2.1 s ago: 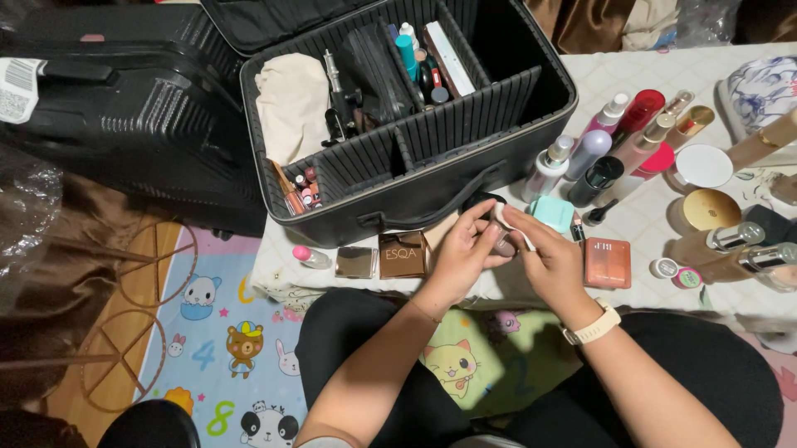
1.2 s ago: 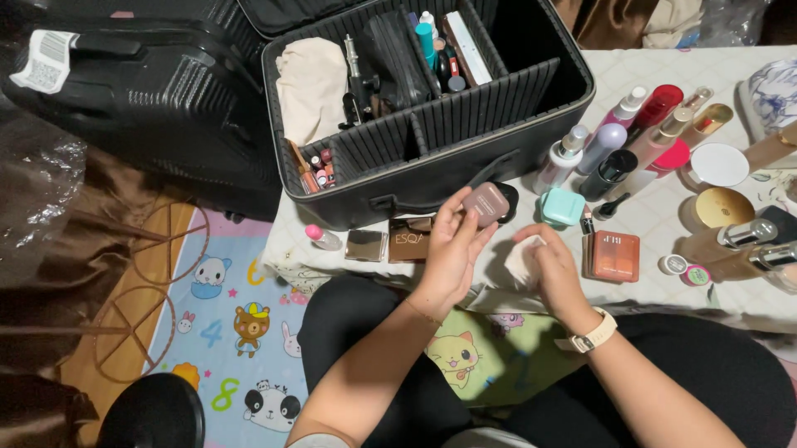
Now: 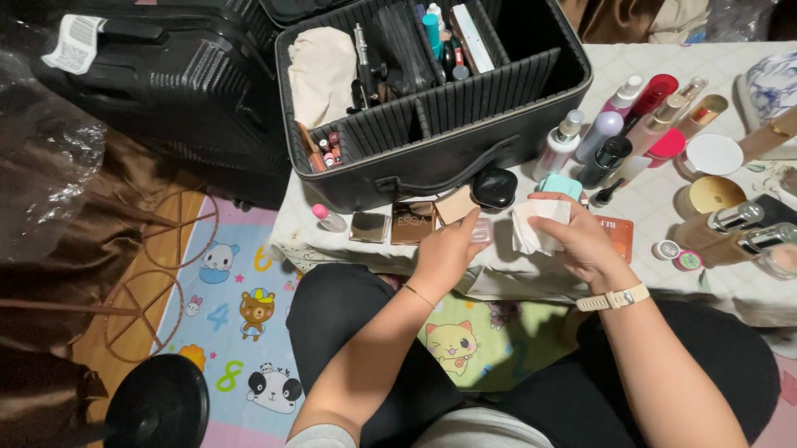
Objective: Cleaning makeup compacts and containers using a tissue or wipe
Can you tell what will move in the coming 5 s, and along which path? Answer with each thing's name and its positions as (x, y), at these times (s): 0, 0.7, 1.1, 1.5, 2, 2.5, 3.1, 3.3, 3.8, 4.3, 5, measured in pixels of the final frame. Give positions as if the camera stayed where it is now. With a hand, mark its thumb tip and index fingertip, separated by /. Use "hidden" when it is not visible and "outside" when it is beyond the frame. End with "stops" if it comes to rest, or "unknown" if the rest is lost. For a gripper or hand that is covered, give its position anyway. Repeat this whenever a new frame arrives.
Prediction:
white tissue: (538, 224) (651, 194) (650, 192) (649, 183) (540, 205) (534, 210) (526, 206) (526, 219) (518, 217) (520, 221) (525, 210)
mint green square compact: (560, 188) (570, 192) (570, 190) (577, 198) (531, 184) (529, 183) (514, 192) (520, 190) (517, 191) (512, 190) (506, 193)
left hand: (481, 248)/(475, 212) (589, 206)/(553, 183) (575, 205)/(552, 185) (570, 221)/(572, 177) (523, 218)/(531, 156) (513, 213)/(526, 155) (504, 218)/(512, 153) (500, 214)/(501, 150) (500, 216)/(497, 147) stops
right hand: (527, 221)/(535, 196) (658, 186)/(671, 174) (656, 185)/(667, 173) (646, 182)/(656, 175) (547, 198)/(532, 193) (511, 195)/(536, 165) (520, 178)/(525, 179) (510, 194)/(520, 180) (486, 205)/(509, 181) (498, 209)/(511, 180) (523, 182)/(518, 181)

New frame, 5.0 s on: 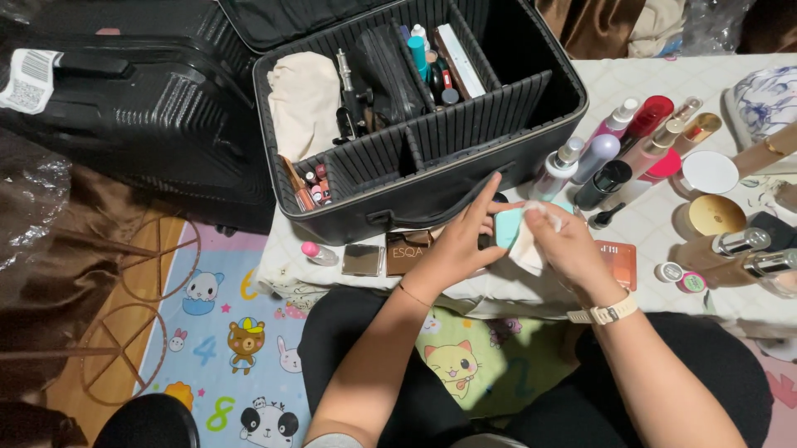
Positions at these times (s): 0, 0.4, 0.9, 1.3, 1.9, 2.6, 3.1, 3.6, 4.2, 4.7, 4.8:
white tissue: (528, 241) (525, 237) (523, 235) (517, 249) (505, 262) (503, 265) (519, 233) (530, 248) (504, 255) (493, 260) (494, 256)
mint green square compact: (509, 227) (510, 224) (508, 216) (504, 209) (493, 220) (494, 224) (487, 217) (492, 217) (489, 218) (495, 218) (504, 219)
left hand: (502, 250)/(495, 176) (506, 248)/(497, 172) (504, 241)/(484, 165) (501, 217)/(487, 167) (477, 196)/(503, 185) (478, 198)/(503, 193) (473, 191)/(503, 195) (473, 188)/(503, 198) (473, 192)/(496, 198) (475, 190)/(501, 201) (472, 190)/(507, 205)
right hand: (525, 213)/(519, 209) (525, 205)/(522, 208) (522, 194)/(513, 194) (511, 217)/(516, 204) (492, 237)/(500, 208) (489, 244)/(495, 218) (515, 225)/(515, 212) (523, 231)/(529, 212) (486, 237)/(498, 195) (477, 231)/(503, 192) (481, 231)/(509, 203)

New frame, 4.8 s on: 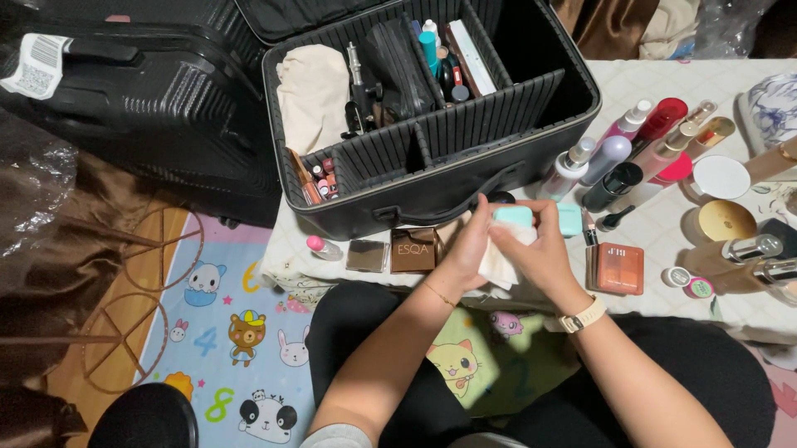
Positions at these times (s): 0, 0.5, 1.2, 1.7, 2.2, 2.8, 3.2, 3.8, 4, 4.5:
white tissue: (502, 256) (513, 253) (504, 259) (512, 271) (508, 262) (514, 260) (546, 232) (508, 256) (515, 260) (502, 263)
mint green square compact: (512, 219) (516, 218) (508, 217) (500, 222) (499, 222) (513, 224) (495, 219) (500, 222) stops
left hand: (480, 190)/(516, 205) (485, 201)/(522, 205) (494, 203)/(512, 199) (477, 192)/(501, 192) (473, 194)/(499, 197) (488, 204)/(509, 211) (465, 186)/(500, 194) (491, 190)/(500, 204) (505, 200)/(513, 212) (498, 201)/(508, 211)
right hand: (489, 231)/(518, 203) (508, 226)/(516, 202) (503, 232)/(512, 204) (497, 247)/(504, 202) (494, 241)/(508, 205) (497, 233)/(503, 210) (565, 194)/(555, 187) (506, 237)/(517, 227) (517, 222)/(524, 214) (520, 221)/(512, 210)

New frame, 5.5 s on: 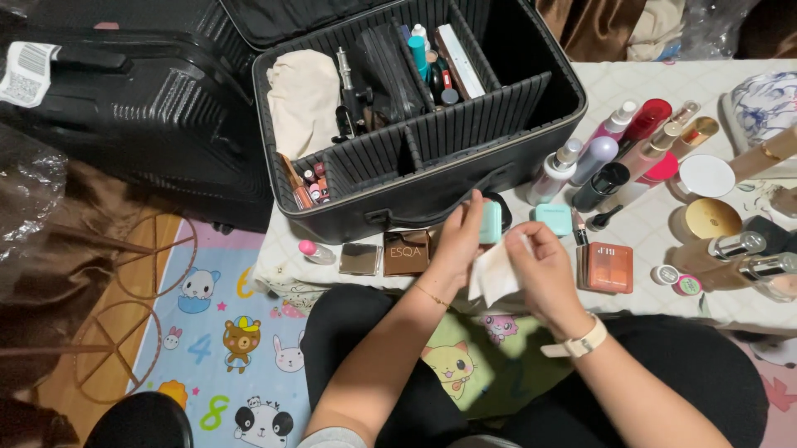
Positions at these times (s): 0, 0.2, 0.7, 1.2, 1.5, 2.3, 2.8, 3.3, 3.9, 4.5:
white tissue: (496, 273) (538, 249) (542, 243) (520, 238) (511, 243) (530, 247) (531, 256) (528, 247) (514, 237) (522, 222)
mint green square compact: (491, 223) (490, 223) (495, 218) (510, 212) (527, 221) (498, 226) (496, 232) (494, 231) (504, 215) (506, 220)
left hand: (478, 188)/(492, 202) (474, 188)/(494, 206) (499, 207)/(499, 195) (504, 212)/(516, 199) (497, 210)/(517, 198) (491, 202)/(492, 201) (492, 208)/(492, 208) (487, 209)/(488, 207) (490, 205)/(512, 189) (494, 210)/(525, 203)
right hand: (512, 233)/(510, 231) (548, 215)/(545, 211) (546, 222)/(551, 203) (515, 220)/(534, 192) (504, 223)/(515, 213) (516, 221)/(508, 217) (523, 235)/(519, 233) (516, 227)/(511, 222) (522, 230)/(525, 217) (504, 214)/(525, 217)

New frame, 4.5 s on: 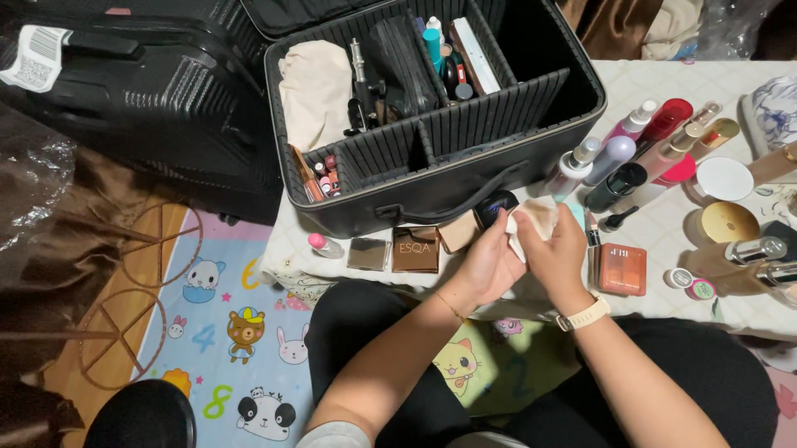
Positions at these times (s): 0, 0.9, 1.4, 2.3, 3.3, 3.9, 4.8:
white tissue: (532, 223) (544, 215) (525, 225) (533, 224) (578, 207) (531, 239) (514, 246)
left hand: (503, 211)/(534, 203) (502, 212)/(525, 199) (496, 214)/(519, 199) (492, 212)/(508, 192) (485, 202)/(498, 180) (482, 196)/(504, 183) (483, 199)/(508, 193)
right hand: (514, 215)/(535, 218) (547, 198)/(535, 220) (508, 224)/(531, 209) (531, 214)/(525, 207) (571, 189)/(573, 193) (499, 244)/(510, 220) (511, 247)/(513, 229)

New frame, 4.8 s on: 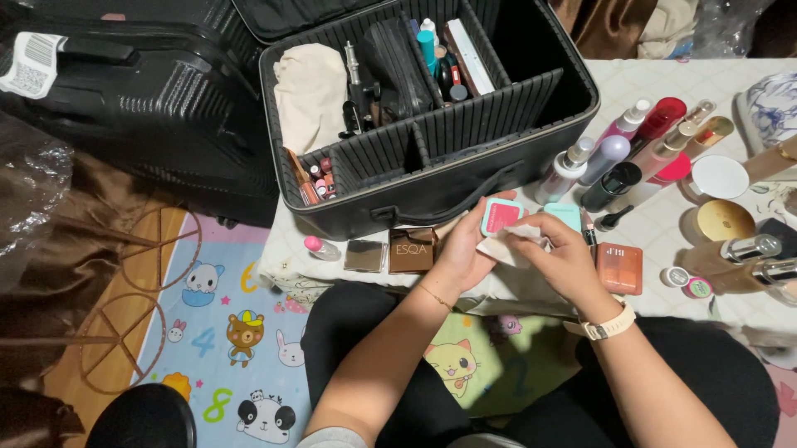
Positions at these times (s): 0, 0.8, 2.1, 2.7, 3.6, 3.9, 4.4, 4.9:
white tissue: (511, 244) (529, 227) (511, 255) (526, 228) (513, 235) (506, 255) (525, 231) (521, 239)
mint green square compact: (502, 218) hidden (501, 223) (497, 241) (501, 228) (502, 224) (498, 230) hidden
left hand: (480, 198)/(506, 192) (506, 214)/(527, 213) (483, 205)/(509, 193) (497, 211)/(523, 206) (499, 206)/(527, 195) (488, 205)/(513, 191) (492, 206)/(520, 190) (498, 214)/(526, 206)
right hand: (508, 245)/(510, 227) (525, 209)/(552, 199) (503, 242)/(526, 204) (525, 211)/(535, 206) (514, 216)/(524, 211) (496, 241)/(512, 205) (524, 208)/(519, 218) (520, 216)/(518, 213)

